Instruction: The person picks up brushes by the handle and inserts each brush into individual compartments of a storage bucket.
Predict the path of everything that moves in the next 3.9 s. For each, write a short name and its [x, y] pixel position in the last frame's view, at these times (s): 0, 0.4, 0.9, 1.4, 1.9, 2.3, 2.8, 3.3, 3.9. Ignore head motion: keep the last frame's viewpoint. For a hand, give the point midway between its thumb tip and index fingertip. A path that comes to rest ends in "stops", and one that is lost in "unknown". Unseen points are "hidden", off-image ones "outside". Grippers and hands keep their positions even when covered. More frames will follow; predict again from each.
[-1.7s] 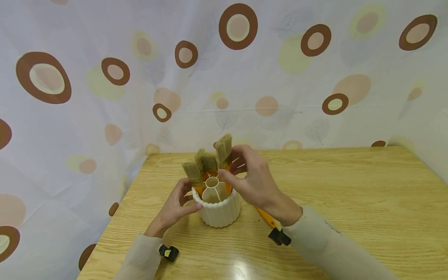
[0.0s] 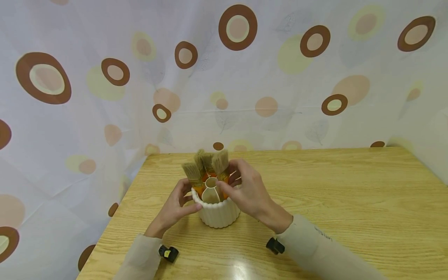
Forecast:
paintbrush with orange handle: [222, 177] [222, 179] [222, 181] [221, 182] [221, 184] stops
right hand: [226, 174] [226, 177] [227, 180] [226, 180] [225, 183] stops

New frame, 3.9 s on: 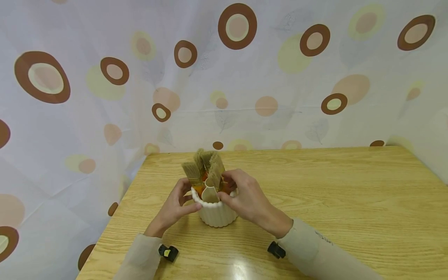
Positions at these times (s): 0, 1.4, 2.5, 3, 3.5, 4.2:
right hand: [225, 184] [244, 176] [252, 177] [254, 178] [253, 180] [252, 185]

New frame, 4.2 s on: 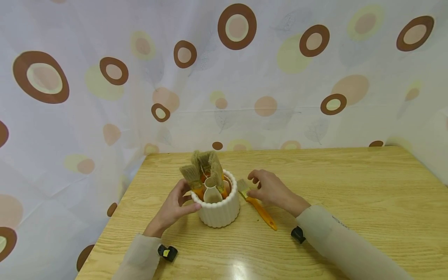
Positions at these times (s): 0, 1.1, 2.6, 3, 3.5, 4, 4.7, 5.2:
paintbrush with orange handle: [255, 204] [256, 204] [263, 201] stops
right hand: [252, 185] [251, 193] [256, 192] stops

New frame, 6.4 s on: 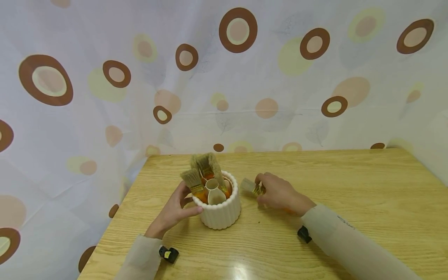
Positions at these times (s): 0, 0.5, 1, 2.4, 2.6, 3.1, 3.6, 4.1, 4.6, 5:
paintbrush with orange handle: [265, 194] [265, 189] [264, 186] [260, 179] [260, 178] [258, 177] [255, 176] [251, 176] [247, 176] [244, 176]
right hand: [261, 190] [260, 186] [259, 181] [257, 172] [256, 172] [253, 170] [251, 170] [249, 170] [245, 170] [243, 170]

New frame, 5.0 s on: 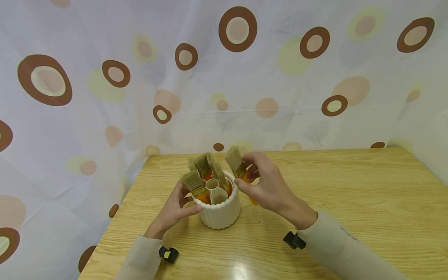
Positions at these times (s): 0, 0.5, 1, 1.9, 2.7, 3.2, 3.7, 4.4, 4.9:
paintbrush with orange handle: [244, 176] [240, 176] [236, 173] [220, 169] [216, 177] [217, 182] [219, 187] [219, 193] hidden
right hand: [243, 170] [240, 169] [236, 167] [222, 164] [219, 169] [221, 175] [223, 180] [223, 186] unknown

